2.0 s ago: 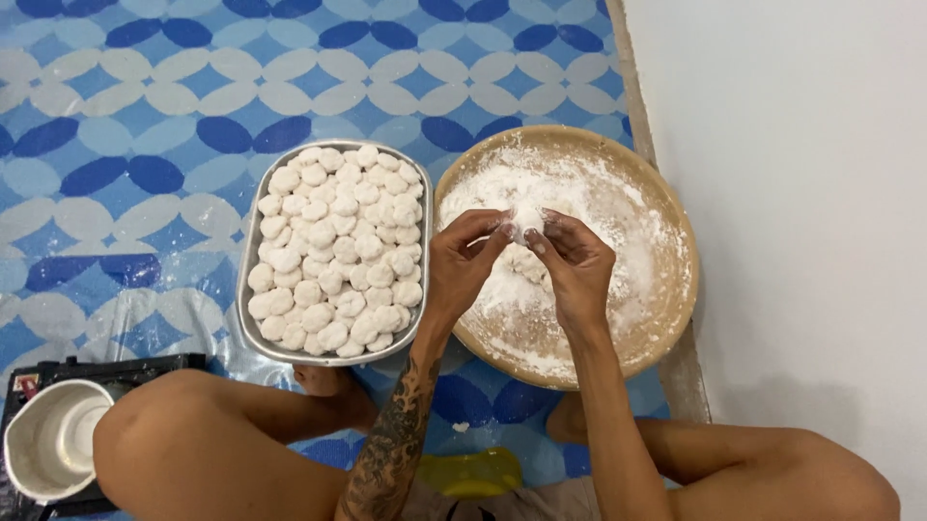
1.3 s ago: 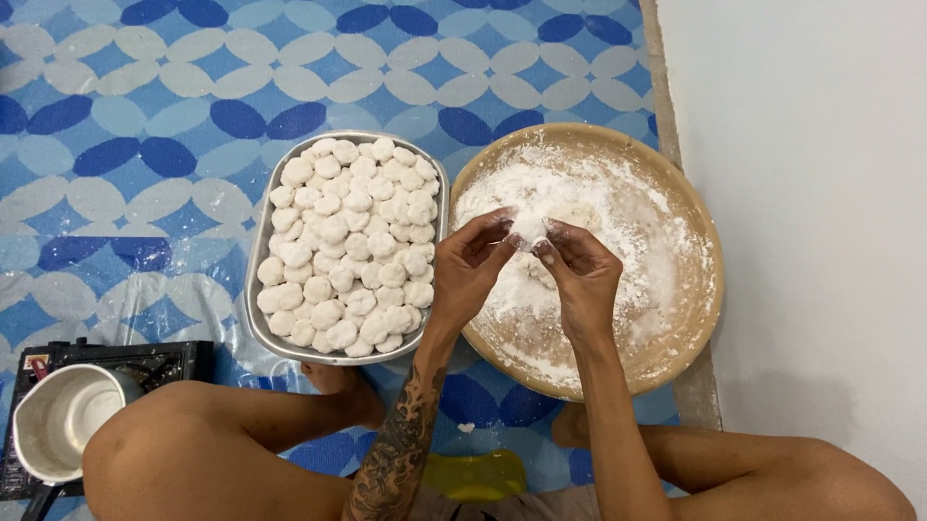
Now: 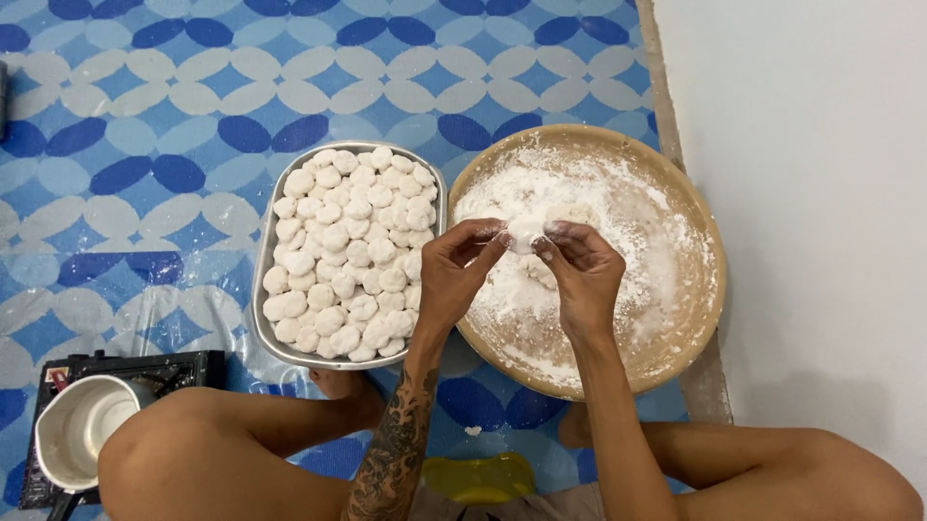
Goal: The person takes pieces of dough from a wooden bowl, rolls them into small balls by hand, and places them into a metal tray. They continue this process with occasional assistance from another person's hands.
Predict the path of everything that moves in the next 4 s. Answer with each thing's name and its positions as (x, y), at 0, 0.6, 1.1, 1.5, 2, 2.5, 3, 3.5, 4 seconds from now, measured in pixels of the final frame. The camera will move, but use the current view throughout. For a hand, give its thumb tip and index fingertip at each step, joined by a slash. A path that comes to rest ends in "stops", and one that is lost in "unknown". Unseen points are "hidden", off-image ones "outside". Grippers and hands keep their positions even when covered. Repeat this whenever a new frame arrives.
right hand: (536, 241)/(554, 224) (532, 250)/(541, 226) (534, 252)/(548, 233) (526, 249)/(540, 227) (521, 245)/(533, 225) (525, 248)/(540, 225) (522, 256)/(530, 244) (535, 247)/(553, 225) (540, 244)/(550, 227)

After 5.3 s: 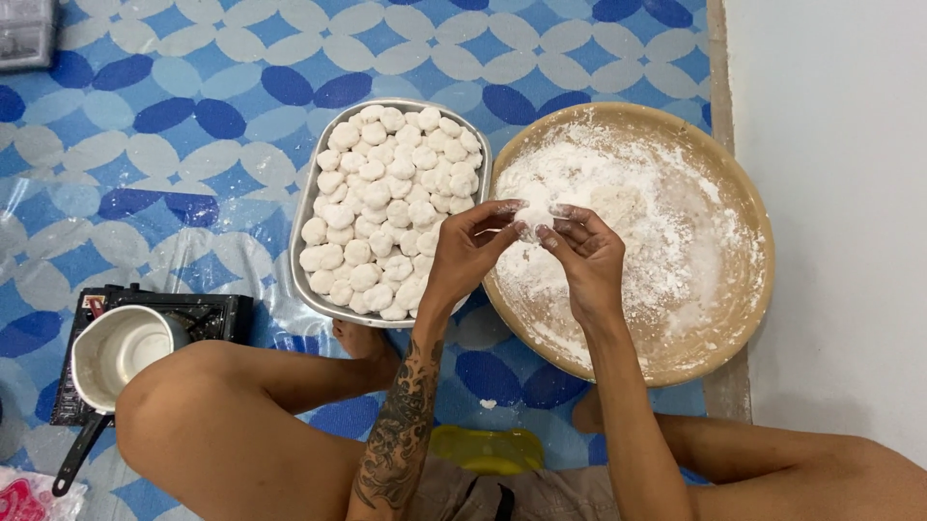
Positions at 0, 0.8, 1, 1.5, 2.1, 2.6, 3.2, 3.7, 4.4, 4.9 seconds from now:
small floured dough ball: (535, 220) (522, 223) (487, 228) (322, 227) (305, 236) stops
left hand: (524, 226)/(522, 202) (499, 236)/(500, 199) (478, 236)/(474, 212) (312, 238)/(302, 225) (365, 225)/(355, 205) (562, 296)/(573, 263) (568, 302)/(575, 273) (565, 307)/(575, 276) stops
right hand: (539, 230)/(555, 209) (538, 238)/(545, 218) (497, 235)/(501, 220) (329, 229)/(329, 206) (417, 229)/(410, 214) (619, 309)/(636, 287) (600, 298)/(620, 302) (610, 311)/(631, 306) (595, 330)/(617, 313) (622, 327)/(634, 310)

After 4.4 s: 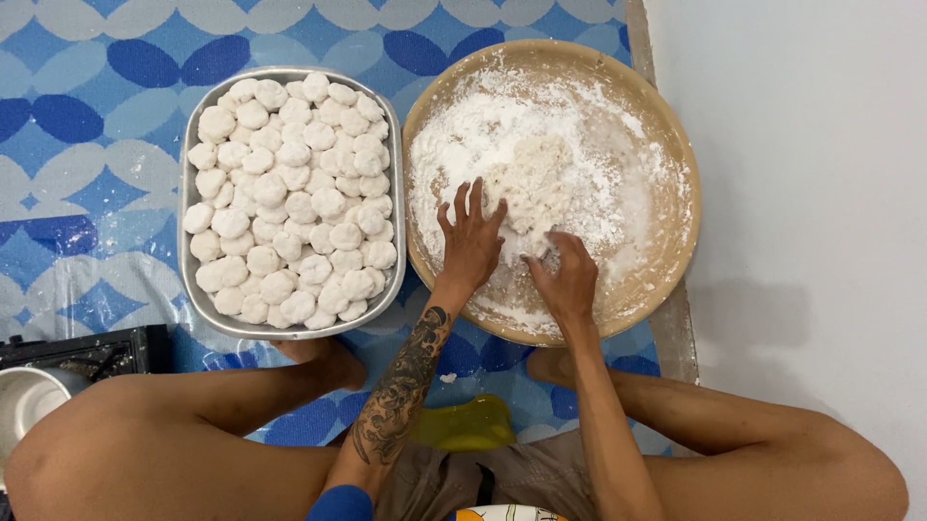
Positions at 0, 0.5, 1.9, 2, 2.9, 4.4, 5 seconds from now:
small floured dough ball: hidden (557, 239) (588, 219) (596, 217) (468, 208) (435, 152) (430, 149)
left hand: (497, 242)/(502, 209) (497, 244)/(500, 209) (558, 230)/(554, 219) (555, 225)/(551, 214) (411, 192)/(400, 153) (389, 193)/(380, 162) (387, 194)/(381, 167)
right hand: (529, 259)/(547, 237) (554, 251)/(564, 231) (583, 229)/(604, 216) (592, 227)/(613, 215) (464, 217)/(466, 203) (430, 157)/(440, 137) (431, 152)/(432, 145)

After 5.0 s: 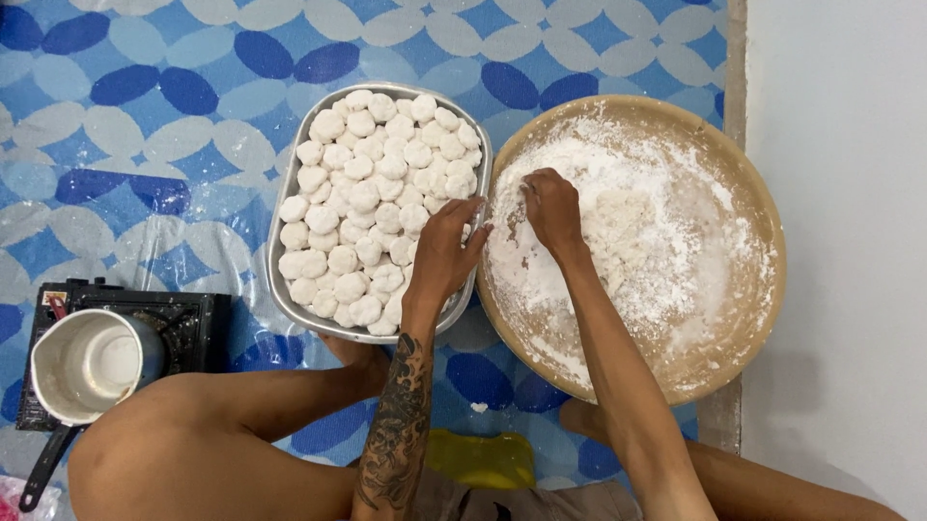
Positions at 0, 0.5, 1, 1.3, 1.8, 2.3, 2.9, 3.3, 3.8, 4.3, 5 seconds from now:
small floured dough ball: (523, 188) (537, 187) (540, 174) (544, 178) (535, 189) (537, 178) (544, 180) (526, 208) (526, 221) (569, 242) (579, 251)
left hand: (486, 228)/(485, 201) (484, 229)/(482, 203) (485, 230)/(484, 206) (483, 229)/(484, 204) (487, 230)/(488, 207) (482, 233)/(482, 207) (484, 237)/(484, 211) (493, 243)/(495, 219) (502, 246)/(503, 210) (557, 251)/(559, 228) (565, 255)/(563, 231)
right hand: (524, 191)/(526, 185) (530, 197)/(538, 185) (535, 186)/(541, 166) (546, 185)/(546, 181) (528, 198)/(532, 186) (523, 196)/(536, 173) (533, 192)/(544, 177) (532, 221)/(525, 205) (529, 229)/(534, 213) (574, 249)/(585, 239) (565, 279)/(597, 231)

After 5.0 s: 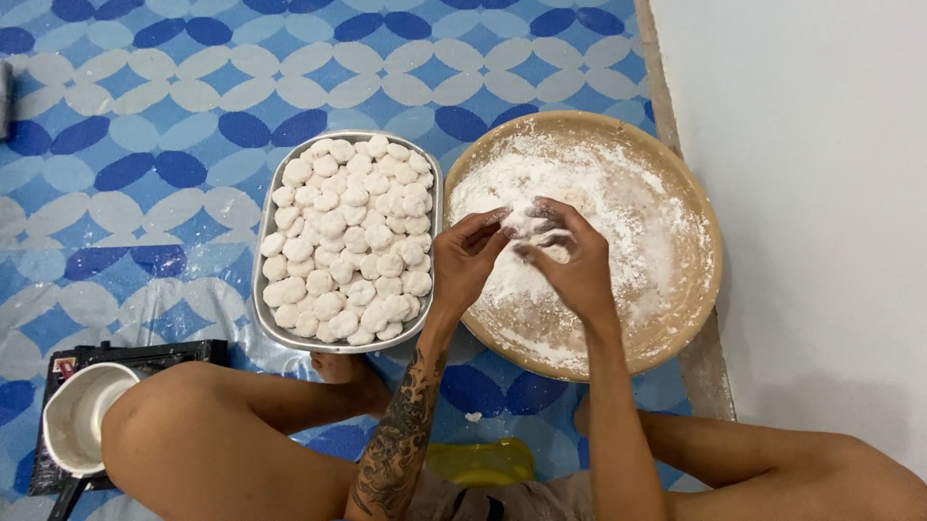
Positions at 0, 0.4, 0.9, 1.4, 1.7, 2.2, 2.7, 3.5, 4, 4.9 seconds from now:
small floured dough ball: (523, 226) (527, 224) (536, 227) (520, 220) (524, 217) (536, 227) stops
left hand: (513, 231)/(507, 212) (518, 232)/(515, 214) (526, 240)/(527, 216) (506, 226)/(508, 219) (512, 219)/(505, 201) (526, 233)/(527, 217) (527, 245)/(532, 215) (523, 229)/(531, 220) (534, 235)/(531, 212) (527, 229)/(530, 210)
right hand: (515, 250)/(534, 206) (539, 230)/(546, 220) (539, 237)/(555, 223) (520, 231)/(530, 222) (538, 234)/(544, 216) (542, 237)/(547, 221) (556, 237)/(557, 217) (565, 229)/(553, 215) (552, 234)/(552, 216) (556, 235)/(569, 221)

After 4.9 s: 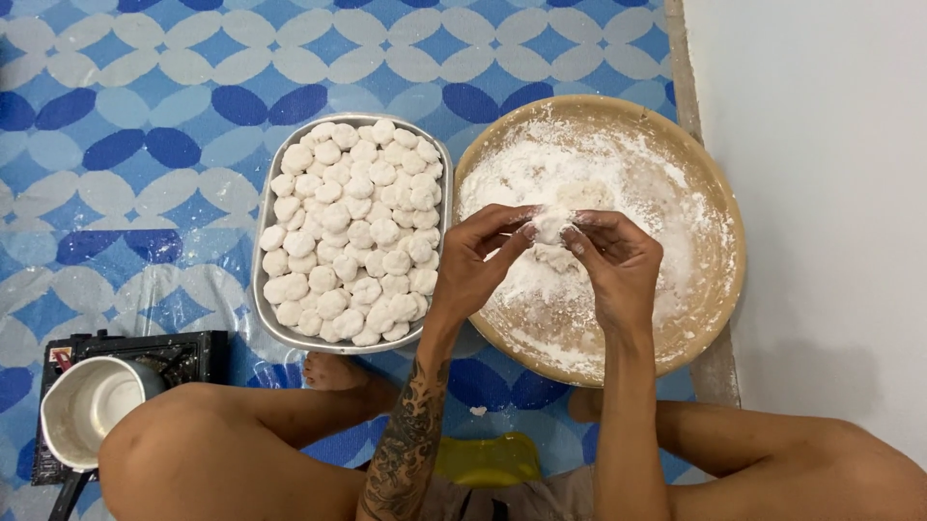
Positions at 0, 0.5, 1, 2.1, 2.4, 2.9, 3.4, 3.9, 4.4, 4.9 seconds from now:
small floured dough ball: (550, 224) (540, 236) (547, 225) (549, 224) (548, 220) (534, 221) (541, 220) (536, 223) (519, 226) (516, 231)
left hand: (534, 230)/(538, 210) (530, 239)/(531, 216) (534, 228)/(539, 212) (528, 235)/(540, 219) (536, 249)/(552, 226) (524, 227)/(518, 201) (527, 230)/(516, 203) (536, 235)/(528, 202) (521, 226)/(517, 201) (524, 234)/(518, 208)
right hand: (565, 234)/(579, 219) (548, 249)/(559, 225) (554, 237)/(562, 226) (560, 232)/(564, 212) (571, 230)/(565, 208) (538, 243)/(546, 212) (544, 237)/(552, 208) (542, 233)/(543, 208) (538, 245)/(521, 212) (521, 255)/(524, 218)

